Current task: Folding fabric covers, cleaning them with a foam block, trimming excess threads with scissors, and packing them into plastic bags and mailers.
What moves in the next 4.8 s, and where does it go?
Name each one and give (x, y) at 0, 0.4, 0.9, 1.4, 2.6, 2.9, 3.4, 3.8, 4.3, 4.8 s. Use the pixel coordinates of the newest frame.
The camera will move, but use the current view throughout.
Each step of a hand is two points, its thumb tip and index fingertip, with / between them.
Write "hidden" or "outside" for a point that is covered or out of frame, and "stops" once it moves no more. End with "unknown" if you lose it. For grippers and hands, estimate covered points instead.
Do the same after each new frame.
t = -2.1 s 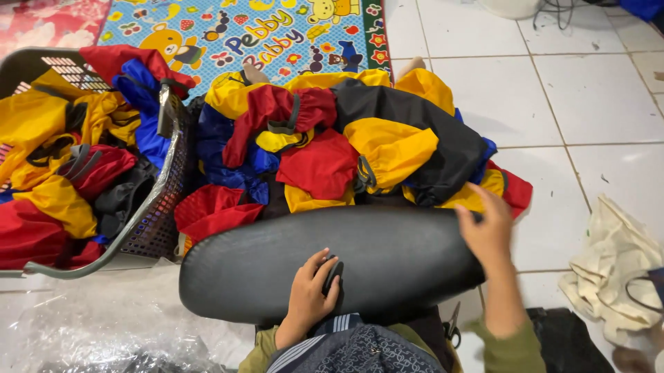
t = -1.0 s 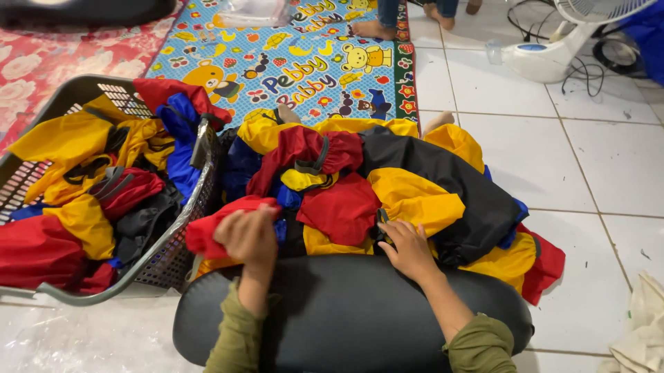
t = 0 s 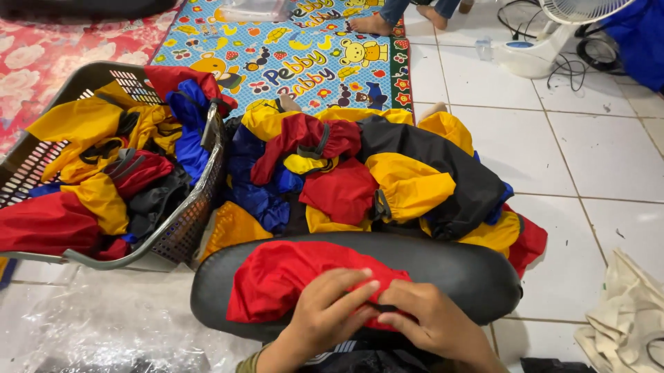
red fabric cover with black trim: (301, 275) (379, 231) (339, 243) (358, 326) (348, 335) (342, 331) (335, 324) (332, 324) (337, 331) (349, 329)
left hand: (369, 304)/(365, 278) (322, 220)/(330, 201) (238, 218)/(246, 200) (294, 323)/(293, 314) (228, 279)/(234, 295) (218, 278)/(235, 292) (212, 285)/(233, 267) (226, 287)/(231, 277) (218, 280)/(249, 269) (270, 296)/(280, 281)
right hand: (384, 313)/(384, 307) (459, 188)/(462, 190) (466, 282)/(445, 283) (540, 302)/(522, 293) (537, 314)/(529, 303) (524, 310)/(530, 291) (514, 304)/(529, 285) (513, 306)/(528, 286) (521, 307)/(538, 287) (533, 312)/(542, 289)

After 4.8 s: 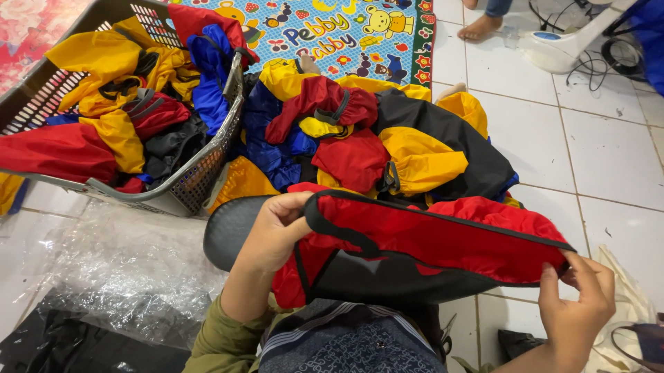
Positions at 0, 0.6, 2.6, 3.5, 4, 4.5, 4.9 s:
red fabric cover with black trim: (420, 236) (386, 236) (388, 156) (382, 150) (385, 142) stops
black-handled scissors: (446, 337) (446, 337) hidden (438, 128) (447, 124) (434, 149) (435, 149)
left hand: (325, 216)/(333, 205) (369, 232)/(382, 220) (417, 136)/(417, 134) (409, 128)/(406, 118) (411, 130)/(411, 128) (412, 131)/(415, 132) (413, 132)/(416, 132)
right hand: (552, 268)/(566, 247) (477, 256)/(481, 245) (618, 269)/(599, 260) (415, 128)/(420, 116) (430, 139)/(442, 104) (434, 159)/(437, 141) (440, 157)/(439, 138)

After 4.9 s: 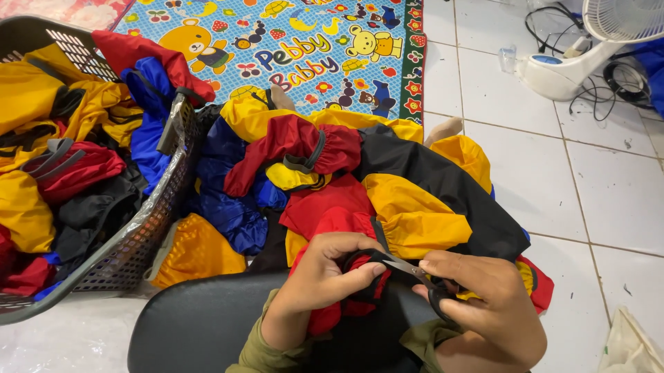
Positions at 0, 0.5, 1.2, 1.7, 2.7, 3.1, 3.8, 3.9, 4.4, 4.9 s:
red fabric cover with black trim: (348, 275) (346, 275) (345, 280) (345, 282) (369, 251) (374, 266) (362, 258) (352, 257) (339, 249) (356, 252)
black-handled scissors: (419, 275) (415, 273) (413, 284) (412, 285) (472, 240) (501, 231) (432, 244) (409, 250) (380, 221) (449, 228)
left hand: (385, 266)/(390, 263) (383, 263)/(383, 264) (378, 269)/(383, 271) (374, 276)/(376, 279) (316, 228)/(318, 228) (312, 230)/(318, 229) (354, 248)/(355, 198) (394, 287)/(386, 230) (346, 244)/(354, 238) (291, 210)/(275, 177)
right hand: (426, 290)/(425, 267) (418, 284)/(422, 267) (400, 315)/(418, 279) (403, 304)/(416, 285) (440, 248)/(459, 236) (472, 234)/(490, 225) (410, 248)/(420, 231) (385, 255)/(394, 237) (383, 237)/(375, 214) (419, 245)/(433, 217)

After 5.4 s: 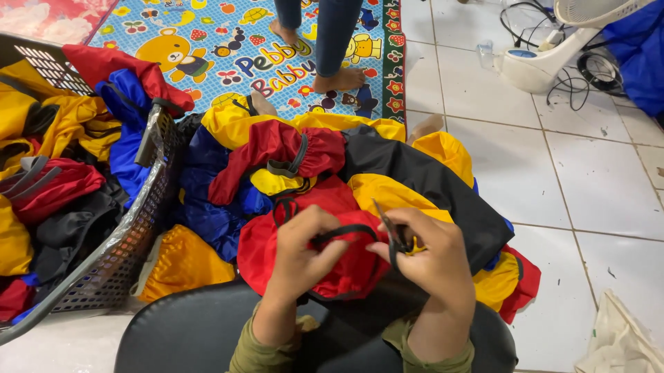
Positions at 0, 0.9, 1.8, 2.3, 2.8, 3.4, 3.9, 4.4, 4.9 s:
red fabric cover with black trim: (327, 254) (366, 253) (338, 229) (314, 231) (330, 220) (333, 250) (337, 253) (322, 240) (337, 259)
black-handled scissors: (392, 232) (481, 279) (404, 274) (341, 237) (432, 225) (418, 248) (415, 220) (396, 225) (404, 240)
left hand: (346, 232)/(337, 236) (299, 218)/(299, 214) (377, 274)/(368, 249) (309, 220)/(287, 212) (231, 228)/(224, 228) (281, 214)/(273, 182) (348, 226)/(344, 223) (303, 205)/(314, 218) (321, 218)/(331, 226)
right hand: (365, 249)/(385, 223) (463, 301)/(464, 283) (372, 270)/(384, 258) (309, 254)/(343, 238) (405, 243)/(415, 229) (394, 264)/(403, 261) (383, 244)/(393, 219) (370, 242)/(378, 225) (376, 252)/(380, 236)

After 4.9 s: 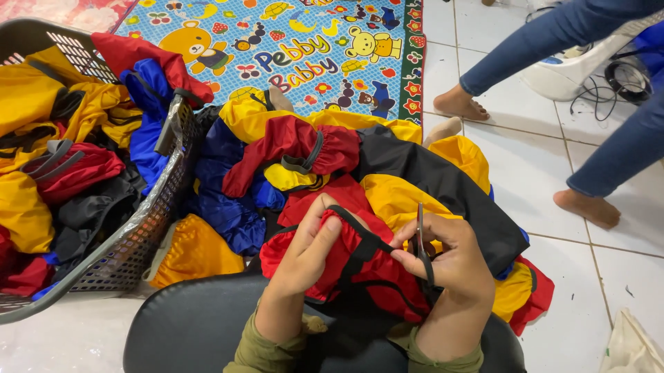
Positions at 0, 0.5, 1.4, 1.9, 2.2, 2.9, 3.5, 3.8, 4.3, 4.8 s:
red fabric cover with black trim: (353, 259) (355, 259) (332, 232) (356, 225) (366, 259) (359, 231) (359, 222) (380, 230) (346, 235) (339, 236)
black-handled scissors: (421, 243) (405, 239) (427, 254) (454, 224) (469, 242) (464, 222) (485, 212) (526, 246) (502, 273) (433, 277)
left hand: (340, 216)/(349, 225) (347, 226)/(314, 220) (374, 244)/(382, 238) (331, 220)/(346, 212) (331, 240)/(344, 240) (289, 204)/(295, 200) (281, 234)/(298, 241) (273, 218)/(317, 226) (243, 246)/(236, 257) (374, 258)/(377, 254)
right hand: (391, 255)/(397, 238) (395, 248)/(389, 231) (402, 258)/(410, 251) (424, 233)/(431, 221) (437, 263)/(446, 251) (435, 235)/(442, 221) (465, 214)/(467, 206) (501, 245)/(498, 247) (458, 269)/(469, 263) (384, 296)/(409, 260)

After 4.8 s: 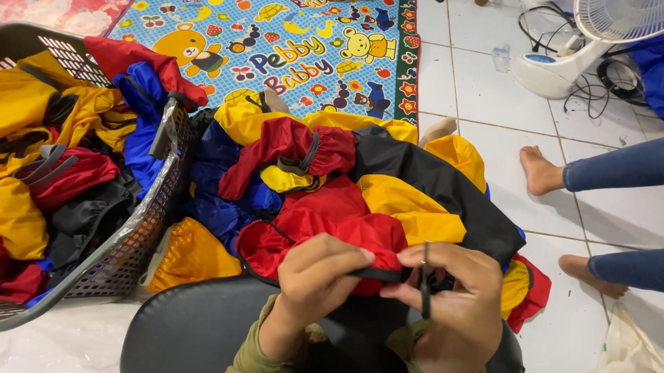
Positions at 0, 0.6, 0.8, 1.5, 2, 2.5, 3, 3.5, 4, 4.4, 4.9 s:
red fabric cover with black trim: (332, 238) (344, 229) (328, 229) (340, 219) (364, 255) (374, 255) (358, 254) stops
black-handled scissors: (425, 278) (424, 252) (414, 275) (462, 236) (499, 250) (508, 258) (443, 300) (404, 282) (403, 283) (400, 282) (414, 284)
left hand: (366, 260)/(369, 255) (364, 261)/(364, 242) (375, 269)/(389, 251) (236, 230)/(234, 240) (270, 209)/(266, 228) (319, 258)/(299, 216) (360, 249)/(312, 235) (359, 252)/(315, 239) (357, 251)/(314, 237) (356, 252)/(321, 234) (356, 249)/(313, 236)
right hand: (377, 297)/(402, 261) (405, 242)/(414, 235) (388, 257)/(401, 254) (432, 246)/(439, 234) (475, 268)/(481, 263) (476, 267)/(481, 269) (419, 350)/(433, 283) (375, 317)/(414, 282) (373, 313)/(412, 284) (372, 305)/(408, 282) (375, 324)/(420, 285)

